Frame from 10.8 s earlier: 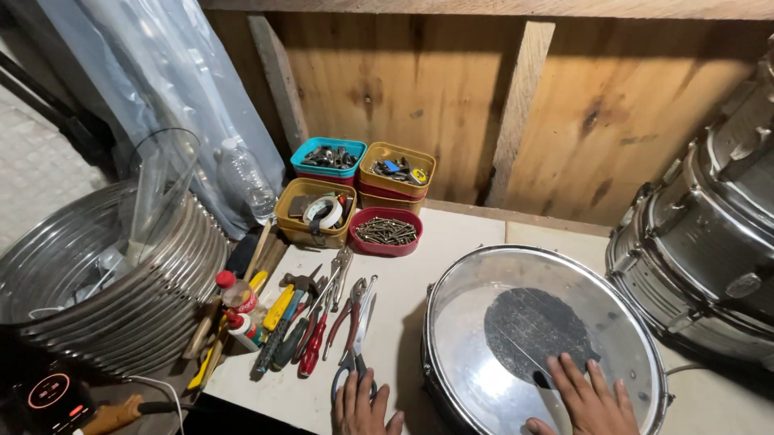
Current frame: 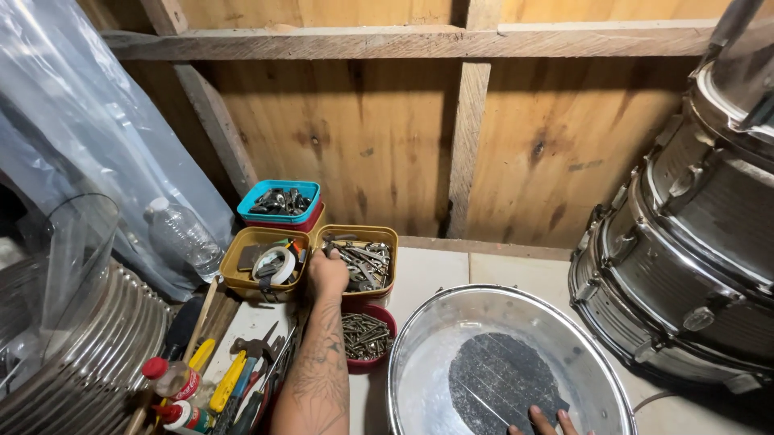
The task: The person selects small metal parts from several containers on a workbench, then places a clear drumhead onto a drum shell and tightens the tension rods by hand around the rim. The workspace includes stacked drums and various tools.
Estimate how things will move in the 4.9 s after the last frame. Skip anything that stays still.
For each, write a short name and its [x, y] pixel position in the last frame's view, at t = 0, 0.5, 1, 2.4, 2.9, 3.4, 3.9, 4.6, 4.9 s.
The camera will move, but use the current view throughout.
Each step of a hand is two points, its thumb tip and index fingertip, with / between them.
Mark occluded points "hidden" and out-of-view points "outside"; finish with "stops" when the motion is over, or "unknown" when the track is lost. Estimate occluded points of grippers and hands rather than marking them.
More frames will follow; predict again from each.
red oval tub of tension rods: [366, 336] [366, 336] [366, 336] [366, 336] [362, 359] [371, 429] stops
mustard-yellow tub of wrenches: [360, 260] [360, 260] [360, 260] [360, 260] [360, 260] [360, 260] [361, 281] [361, 305] [357, 308]
red rectangular tub of small metal parts: [366, 297] [366, 297] [366, 297] [366, 297] [366, 297] [366, 297] [391, 320] [375, 356] [367, 359]
left hand: [332, 250]/[328, 253] [344, 249]/[333, 250] [331, 244]/[333, 239] [356, 407]/[326, 387] [374, 385]/[369, 397] [396, 327]/[391, 307] [368, 330]/[369, 338] [396, 345]/[375, 284] [371, 326]/[368, 289]

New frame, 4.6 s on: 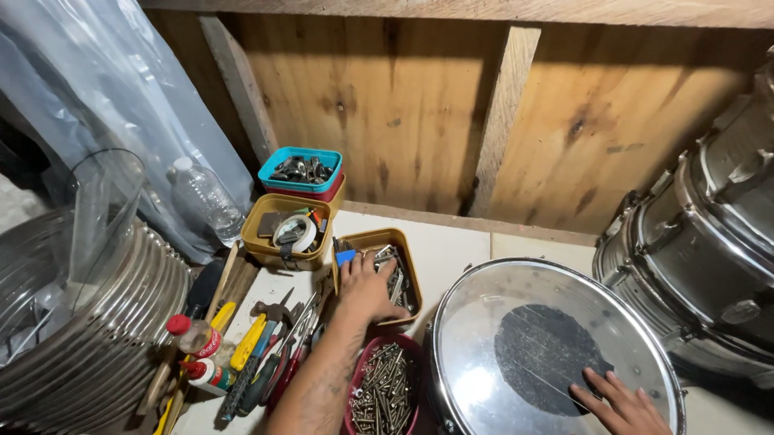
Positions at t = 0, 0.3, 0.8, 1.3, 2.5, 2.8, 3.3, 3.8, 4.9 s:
left hand: [413, 316]/[394, 256] [390, 296]/[388, 261] [365, 271]/[375, 250] [395, 282]/[382, 255] [397, 292]/[395, 286] [391, 299]/[365, 258] [380, 298]/[363, 258] [368, 262]/[360, 251] [393, 294]/[365, 251]

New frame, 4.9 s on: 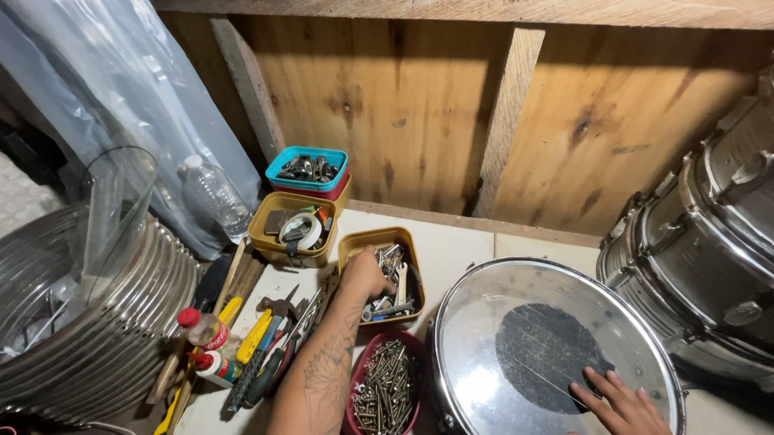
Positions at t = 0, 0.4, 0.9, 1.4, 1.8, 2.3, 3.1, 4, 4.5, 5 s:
mustard-yellow tub of wrenches: [383, 275] [383, 275] [383, 275] [383, 275] [383, 275] [383, 275] [382, 273] [360, 225] [382, 274] [378, 278]
left hand: [397, 291]/[370, 249] [387, 268]/[371, 260] [378, 271]/[371, 260] [392, 285]/[383, 254] [390, 272]/[366, 249] [370, 253]/[359, 233] [345, 275]/[349, 284] [319, 228]/[318, 246] [347, 274]/[340, 294] [390, 429]/[396, 362]

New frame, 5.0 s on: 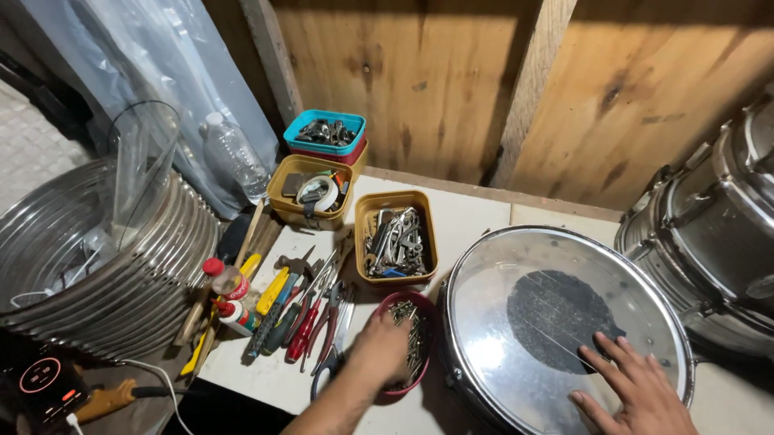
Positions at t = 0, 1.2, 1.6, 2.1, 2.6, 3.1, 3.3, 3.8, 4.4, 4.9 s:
red oval tub of tension rods: [405, 343] [388, 338] [397, 338] [389, 364] stops
red rectangular tub of small metal parts: [398, 284] [398, 284] hidden hidden hidden [398, 310] [397, 303] [390, 289] [380, 281] [383, 284]
left hand: [401, 378]/[408, 318] [389, 310]/[387, 294] [387, 324]/[391, 318] [433, 392]/[418, 359] [445, 421]/[425, 377] [365, 269]/[351, 273] [367, 277]/[365, 276] [368, 281]/[359, 276] [357, 273]/[357, 270] [359, 282]/[357, 277]
right hand: [573, 396]/[581, 344] [574, 395]/[580, 344] [575, 380]/[579, 332] [569, 365]/[572, 320] [567, 353]/[570, 312] stops

